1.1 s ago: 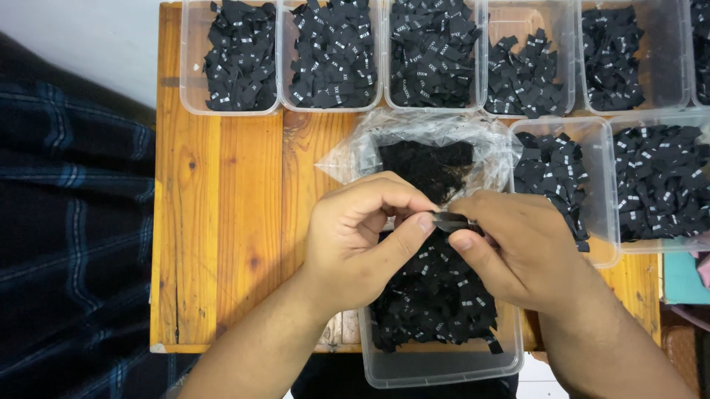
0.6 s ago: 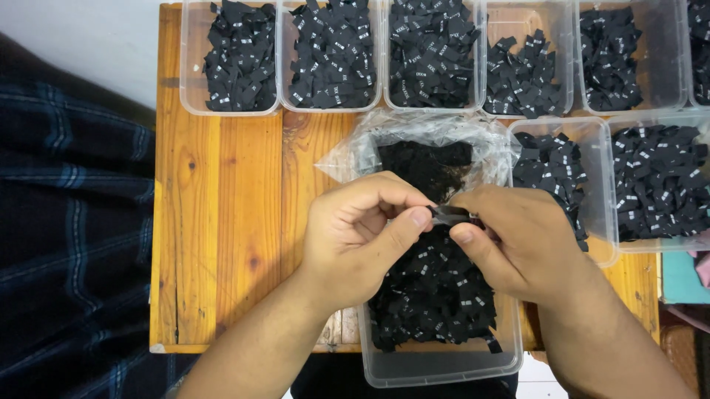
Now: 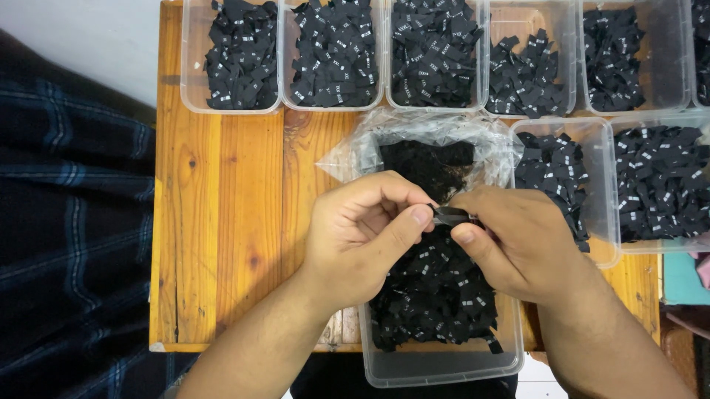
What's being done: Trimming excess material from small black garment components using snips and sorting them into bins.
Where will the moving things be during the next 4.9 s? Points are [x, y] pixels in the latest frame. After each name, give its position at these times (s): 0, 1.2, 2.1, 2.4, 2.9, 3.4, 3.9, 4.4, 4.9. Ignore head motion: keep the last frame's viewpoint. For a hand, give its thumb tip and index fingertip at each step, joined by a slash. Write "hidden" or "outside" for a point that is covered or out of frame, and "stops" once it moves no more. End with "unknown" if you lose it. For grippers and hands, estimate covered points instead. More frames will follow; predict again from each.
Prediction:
pink-handled thread snips: [460, 216] [461, 212] [460, 215] [460, 213] [465, 208] [460, 211] [459, 212] [472, 202] [462, 210]
left hand: [426, 209]/[430, 215] [428, 208]/[433, 211] [433, 212]/[438, 218] [433, 211]/[437, 217] [433, 207]/[438, 207] [435, 211]/[437, 214] [433, 211]/[436, 217] [431, 204]/[434, 194] [424, 204]/[426, 199]
right hand: [463, 230]/[450, 217] [465, 225]/[452, 213] [461, 228]/[449, 221] [461, 221]/[449, 218] [466, 222]/[450, 208] [462, 226]/[449, 216] [459, 226]/[446, 220] [474, 214]/[459, 201] [462, 224]/[453, 216]

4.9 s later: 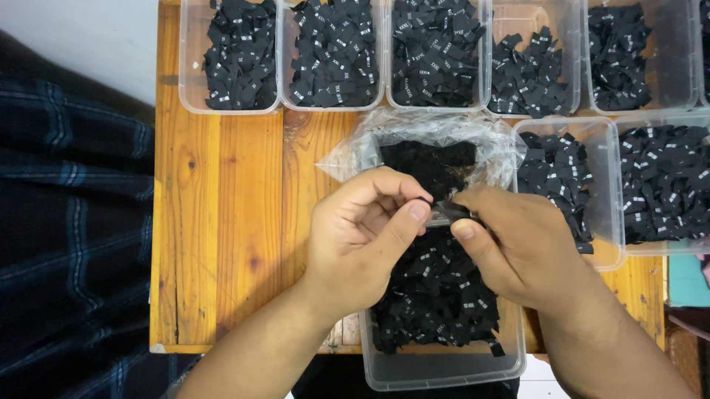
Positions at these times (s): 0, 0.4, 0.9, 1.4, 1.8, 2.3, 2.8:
pink-handled thread snips: [463, 211] [460, 213] [459, 213] [491, 213] [510, 216] outside outside
small black fabric label: [428, 202] [430, 206] [430, 205] [444, 206] [451, 216] [617, 149] hidden
left hand: [423, 205]/[425, 200] [425, 208]/[428, 206] [426, 210]/[427, 207] [436, 212]/[447, 196] [446, 224]/[450, 187] [411, 181]/[406, 183] [393, 192]/[402, 180]
right hand: [463, 225]/[453, 217] [460, 226]/[450, 222] [459, 224]/[450, 222] [475, 232]/[459, 204] [463, 215]/[463, 208] [630, 147]/[633, 146] [695, 188]/[696, 193]

